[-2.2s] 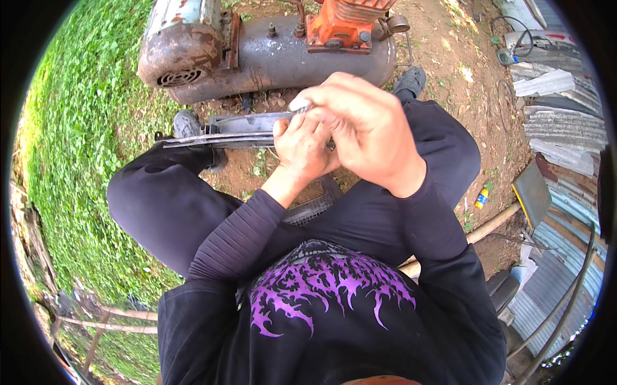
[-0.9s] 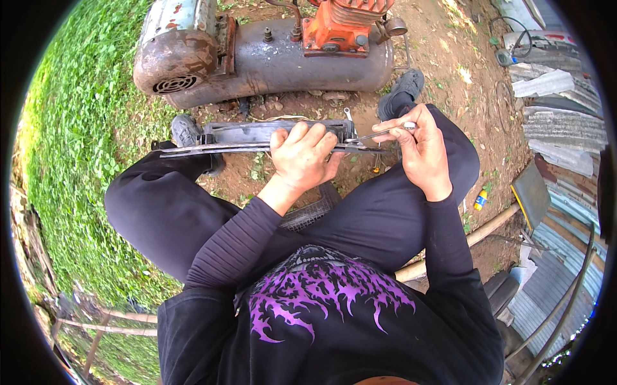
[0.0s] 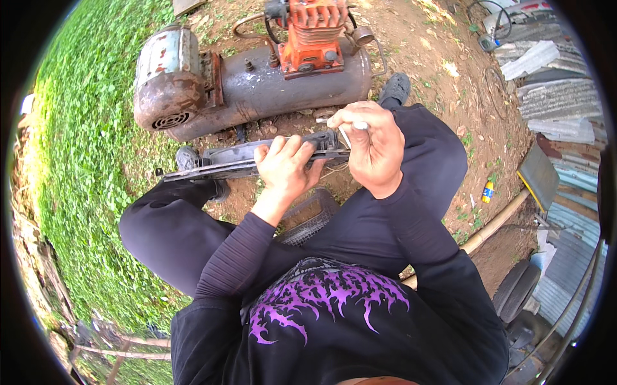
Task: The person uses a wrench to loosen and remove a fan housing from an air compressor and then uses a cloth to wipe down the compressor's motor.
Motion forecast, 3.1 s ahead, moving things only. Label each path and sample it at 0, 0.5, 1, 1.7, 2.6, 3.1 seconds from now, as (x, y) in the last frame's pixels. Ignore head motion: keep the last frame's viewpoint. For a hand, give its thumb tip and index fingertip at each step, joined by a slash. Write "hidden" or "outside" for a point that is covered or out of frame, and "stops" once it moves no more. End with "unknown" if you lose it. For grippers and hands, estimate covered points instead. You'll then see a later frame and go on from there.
black plastic fan housing: (253, 160) (255, 138) (252, 121) stops
silver combination wrench: (353, 130) (467, 106) (457, 98) (522, 206) (510, 72) (445, 70)
left hand: (317, 160)/(310, 149) (282, 116)/(261, 114) (276, 85)/(253, 75) (101, 102)/(93, 101) (139, 98)/(135, 93) (182, 129)/(176, 119)
right hand: (345, 118)/(350, 112) (488, 99)/(486, 94) (481, 91)/(483, 86) (539, 204)/(539, 204) (516, 60)/(520, 58) (484, 57)/(482, 56)

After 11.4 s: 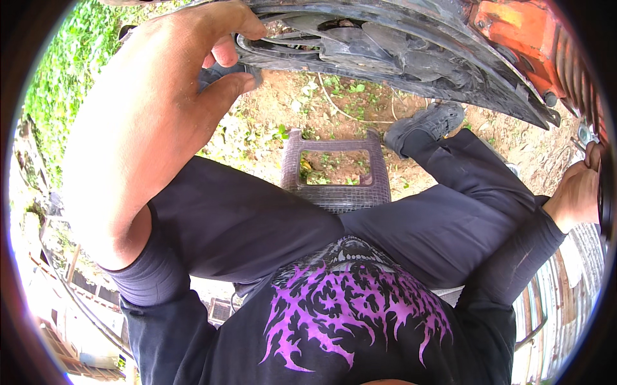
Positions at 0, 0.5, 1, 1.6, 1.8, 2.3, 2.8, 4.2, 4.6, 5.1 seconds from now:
black plastic fan housing: (371, 50) (371, 50) (371, 50) (363, 62) (365, 66) (368, 65) (364, 55) (78, 275) (78, 284) (155, 307)
silver combination wrench: hidden (577, 140) hidden (572, 134) (554, 139) (543, 127) (560, 140) (594, 150) (576, 140) (555, 130)
left hand: (229, 81)/(255, 29) (233, 66)/(246, 30) (247, 48)/(242, 23) (209, 12)/outside (244, 2)/outside (259, 9)/outside outside/(371, 2) unknown

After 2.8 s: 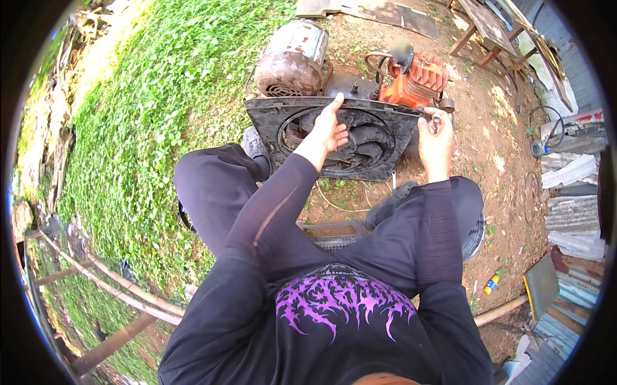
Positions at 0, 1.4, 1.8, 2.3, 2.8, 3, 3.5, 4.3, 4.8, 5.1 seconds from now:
black plastic fan housing: (335, 138) (201, 130) (138, 170) (163, 269) (168, 237) (173, 220) (178, 188) stops
silver combination wrench: (434, 122) (472, 111) (467, 124) (462, 138) (470, 138) (490, 140) (536, 269) (527, 207) (395, 108) (346, 127)
left hand: (344, 97)/(339, 118) (156, 87)/(169, 85) (78, 172)/(88, 157) (129, 253)/(130, 253) (143, 214)/(145, 215) (161, 190)/(157, 185) (166, 140)/(168, 142) (286, 65)/(280, 56) (303, 52)/(288, 44) (305, 46)/(291, 31)
right hand: (422, 121)/(427, 112) (459, 100)/(467, 94) (464, 108)/(471, 101) (469, 115)/(476, 107) (475, 117)/(482, 108) (514, 130)/(515, 123) (548, 263)/(553, 256) (532, 202)/(535, 195) (393, 110)/(387, 104) (348, 129)/(344, 126)

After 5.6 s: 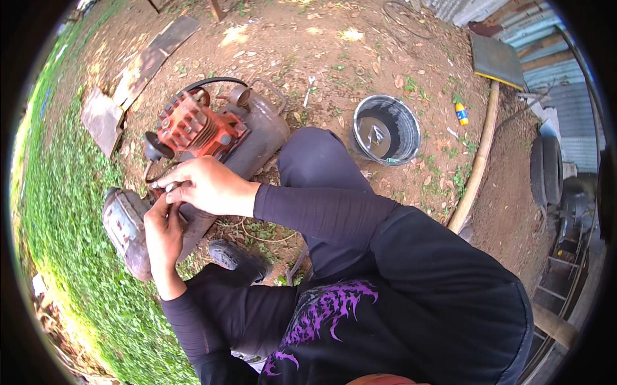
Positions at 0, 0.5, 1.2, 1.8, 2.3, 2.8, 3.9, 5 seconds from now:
silver combination wrench: (170, 188) (94, 257) (102, 255) (87, 276) (94, 291) (98, 293) (96, 283) (112, 289)
small grey-brown wiping cloth: hidden hidden hidden (266, 47) (112, 189) (100, 204) (124, 217) (148, 254)
left hand: (174, 205)/(175, 193) (96, 256)/(92, 242) (90, 259)/(87, 248) (91, 270)/(92, 257) (98, 290)/(96, 278) (100, 291)/(97, 281) (99, 280)/(97, 270) (110, 285)/(116, 281)
right hand: (176, 196)/(167, 179) (369, 145)/(371, 146) (368, 146)/(369, 147) (258, 40)/(255, 43) (116, 195)/(114, 191) (109, 215)/(111, 208) (125, 219)/(127, 207) (171, 251)/(157, 264)

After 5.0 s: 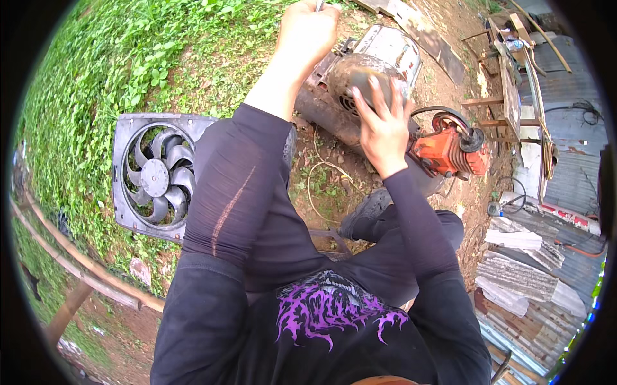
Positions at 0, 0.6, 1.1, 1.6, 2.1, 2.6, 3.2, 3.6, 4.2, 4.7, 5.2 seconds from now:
silver combination wrench: (319, 6) (352, 11) (432, 90) (441, 136) (415, 152) (401, 160) (396, 164) (391, 161) (386, 166) (394, 166) (389, 168)
small grey-brown wiping cloth: (371, 89) (392, 100) (420, 126) (389, 110) (373, 65) (380, 71) (376, 66) (348, 50) (382, 95) (364, 82) (363, 126)
left hand: (334, 8)/(333, 20) (354, 26)/(366, 33) (427, 112)/(436, 108) (383, 100)/(385, 90) (374, 85)/(382, 65) (389, 93)/(397, 75) (377, 84)/(381, 68) (366, 70)/(364, 53) (374, 108)/(399, 95) (359, 103)/(391, 91) (356, 128)/(377, 120)
right hand: (371, 120)/(359, 98) (399, 118)/(398, 102) (432, 122)/(422, 114) (424, 147)/(416, 139) (409, 169)/(410, 156) (399, 179)/(400, 164) (394, 182)/(394, 167) (390, 182)/(390, 167) (383, 184)/(384, 169) (391, 188)/(392, 171) (387, 189)/(387, 172)

